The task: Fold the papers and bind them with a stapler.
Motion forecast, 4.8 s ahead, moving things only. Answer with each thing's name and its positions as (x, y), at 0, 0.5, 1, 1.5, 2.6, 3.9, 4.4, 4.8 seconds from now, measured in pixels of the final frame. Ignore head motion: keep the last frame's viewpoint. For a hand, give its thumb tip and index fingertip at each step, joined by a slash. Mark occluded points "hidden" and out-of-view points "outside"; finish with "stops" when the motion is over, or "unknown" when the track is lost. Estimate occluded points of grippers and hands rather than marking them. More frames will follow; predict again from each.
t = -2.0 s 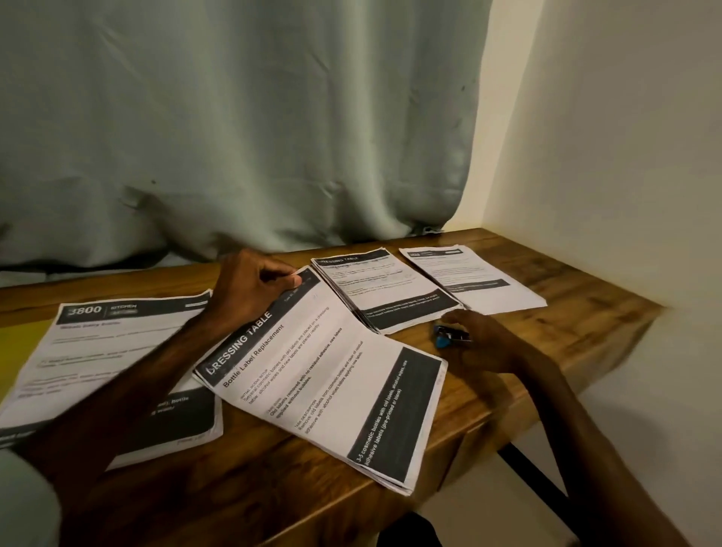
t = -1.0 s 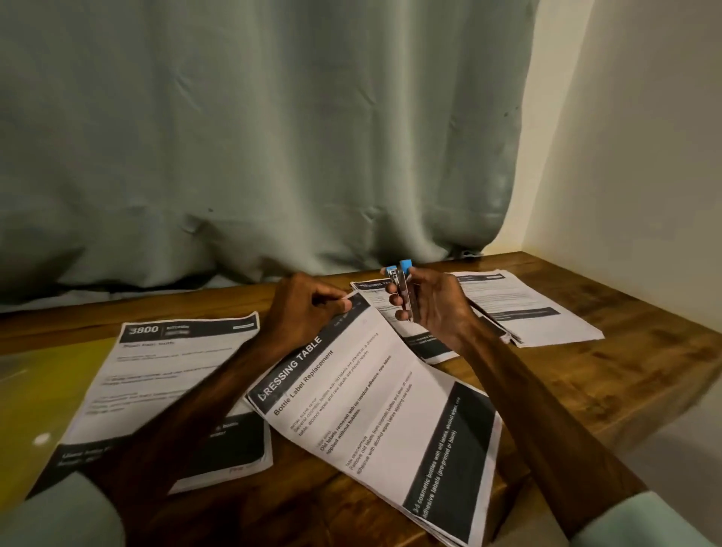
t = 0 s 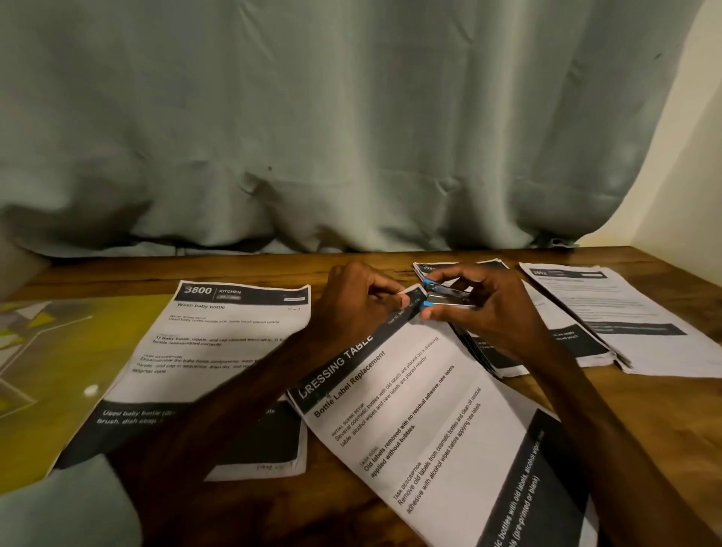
small blue and metal stapler: (448, 292) (441, 295) (437, 296) (436, 294) (434, 299) (456, 293) (506, 273) (466, 294)
"Bottle Label Replacement" paper stack: (448, 426) (443, 424) (441, 422) (441, 422) (442, 429) (442, 426) (423, 382) (370, 323)
left hand: (404, 296)/(405, 286) (405, 293)/(408, 283) (409, 293)/(405, 280) (409, 294)/(406, 281) (432, 309)/(437, 284) (401, 316)/(401, 310) (356, 308)/(356, 288) (317, 234)/(314, 237)
right hand: (429, 314)/(430, 276) (428, 309)/(423, 274) (424, 306)/(417, 280) (423, 302)/(416, 280) (420, 303)/(413, 290) (421, 303)/(427, 298) (466, 263)/(477, 267) (431, 295)/(427, 299)

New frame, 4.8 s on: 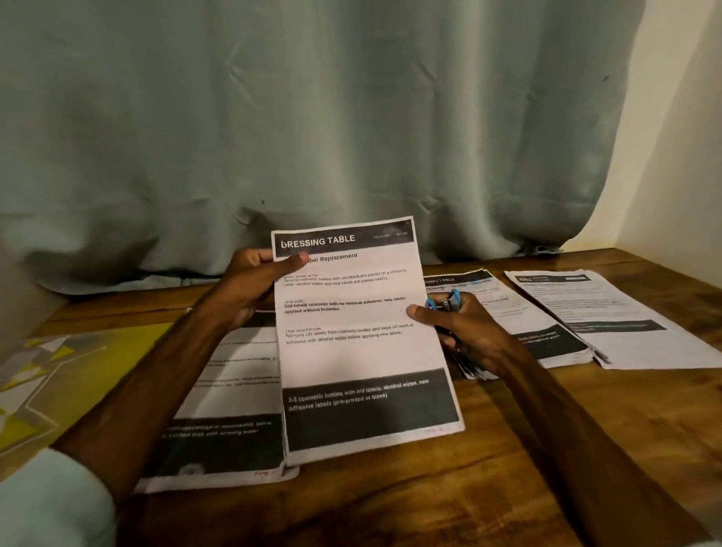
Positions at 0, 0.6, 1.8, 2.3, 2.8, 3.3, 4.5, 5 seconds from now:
small blue and metal stapler: (444, 303) (375, 311) (298, 360) (295, 369) (297, 368) (333, 301) (332, 330) (448, 318)
"Bottle Label Replacement" paper stack: (359, 336) (288, 294) (216, 380) (219, 383) (215, 379) (237, 256) (267, 355) (258, 357)
"3800 Kitchen" paper stack: (231, 400) (231, 400) (231, 400) (231, 400) (242, 457) hidden hidden hidden
left hand: (306, 259)/(305, 261) (242, 272)/(247, 268) (168, 358)/(162, 342) (169, 375)/(147, 367) (179, 351)/(183, 352) (171, 269)/(186, 260) (224, 338)/(207, 324) (356, 322)/(343, 335)
right hand: (412, 306)/(410, 311) (352, 289)/(351, 300) (286, 364)/(306, 357) (292, 377)/(312, 372) (289, 378)/(309, 373) (316, 292)/(331, 284) (321, 339)/(344, 327) (435, 323)/(446, 317)

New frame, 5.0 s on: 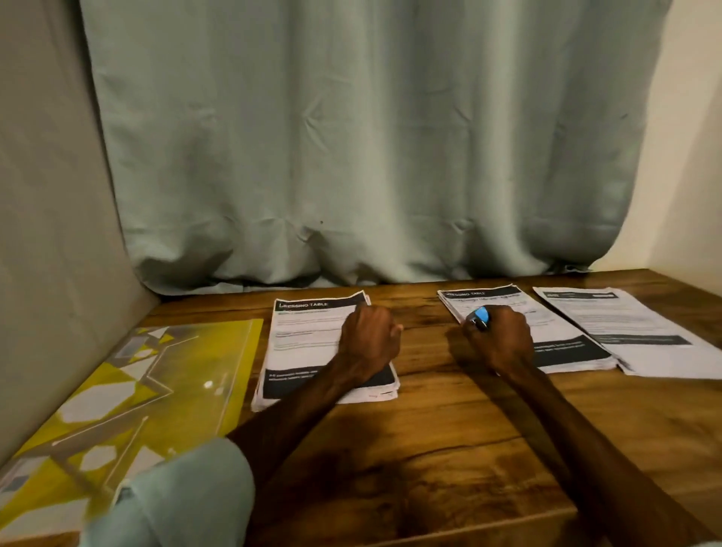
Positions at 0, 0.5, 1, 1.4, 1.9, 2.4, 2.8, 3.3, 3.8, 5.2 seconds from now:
small blue and metal stapler: (479, 318) (518, 339) (531, 333) (559, 338) (570, 343) (585, 350) (600, 358) (600, 358) (600, 358) hidden
"Pouring Skincare Lotion" paper stack with doodles: (532, 325) (532, 325) (520, 321) (450, 285) (437, 281) (431, 290) (417, 278) (445, 278) (447, 317) (499, 327)
left hand: (400, 322)/(389, 333) (487, 331)/(473, 317) (482, 322)/(475, 318) (413, 284)/(410, 282) (394, 294)/(390, 286) (391, 302)/(386, 294) (384, 303)/(379, 295) (413, 303)/(404, 292) (403, 294)/(400, 284) (443, 251)/(436, 273)
right hand: (467, 327)/(477, 322) (498, 351)/(508, 335) (511, 339)/(520, 330) (540, 330)/(566, 335) (519, 355)/(532, 342) (542, 336)/(569, 330) (489, 304)/(486, 300) (497, 314)/(506, 306) (526, 305)/(535, 298) (585, 319)/(602, 308)

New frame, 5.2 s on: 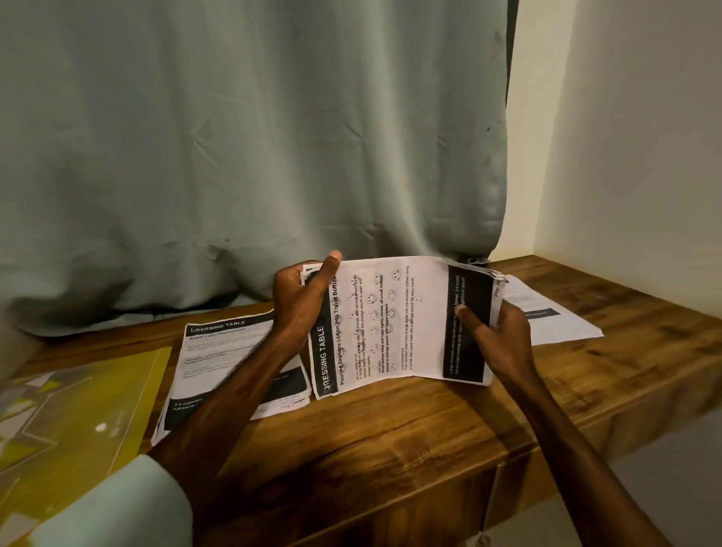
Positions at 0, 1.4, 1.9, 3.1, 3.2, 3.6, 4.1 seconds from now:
"Pouring Skincare Lotion" paper stack with doodles: (400, 321) (402, 320) (403, 319) (401, 307) (399, 306) (389, 314) (391, 305)
left hand: (333, 258)/(331, 279) (348, 302)/(342, 294) (341, 302)/(340, 299) (336, 303)/(333, 297) (333, 290)/(329, 283) (342, 262)/(343, 254) (360, 288)/(362, 283)
right hand: (461, 305)/(476, 294) (481, 254)/(476, 261) (455, 319)/(470, 302) (466, 316)/(476, 304) (473, 304)/(480, 292) (425, 317)/(416, 300) (427, 311)/(425, 296)

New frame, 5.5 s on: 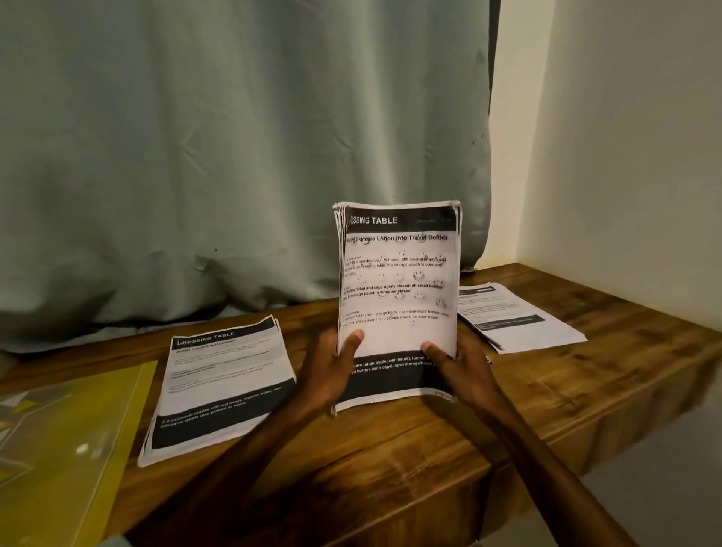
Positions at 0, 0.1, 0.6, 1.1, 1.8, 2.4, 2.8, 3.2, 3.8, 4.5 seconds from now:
"Pouring Skincare Lotion" paper stack with doodles: (397, 302) (397, 309) (382, 340) (388, 344) (386, 329) (393, 309) (390, 308) (366, 328) (380, 334) (373, 408)
left hand: (359, 329)/(362, 329) (358, 330)/(361, 324) (316, 259)/(328, 270) (312, 239)/(320, 249) (338, 281)/(340, 281) (357, 317)/(360, 315) (356, 337)/(355, 342) (333, 344)/(334, 344) (340, 352)/(342, 349) (316, 336)/(316, 330)
right hand: (425, 339)/(431, 326) (428, 324)/(429, 310) (418, 337)/(413, 323) (423, 336)/(423, 324) (423, 323)/(425, 313) (427, 322)/(430, 313) (430, 351)/(423, 346) (433, 398)/(426, 372) (416, 335)/(412, 327) (359, 348)/(352, 346)

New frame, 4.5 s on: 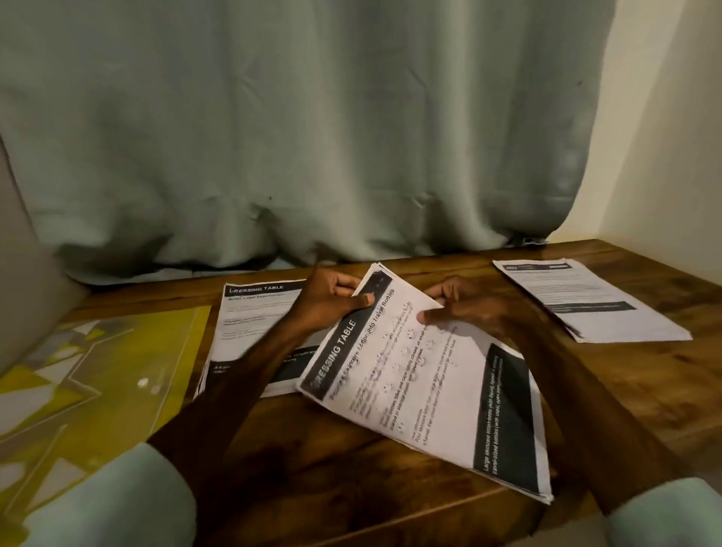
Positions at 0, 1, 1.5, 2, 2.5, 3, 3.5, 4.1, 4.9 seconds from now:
"Pouring Skincare Lotion" paper stack with doodles: (429, 383) (427, 400) stops
left hand: (372, 300)/(372, 293) (381, 301)/(377, 288) (379, 304)/(374, 300) (378, 306)/(375, 300) (378, 284)/(376, 292) (380, 306)/(376, 293) (374, 293)/(376, 295) (377, 305)/(375, 296) (374, 302)/(372, 292)
right hand: (419, 318)/(409, 314) (394, 306)/(386, 306) (393, 308)/(386, 306) (394, 307)/(395, 286) (393, 309)/(389, 299) (393, 309)/(389, 302) (393, 304)/(391, 298) stops

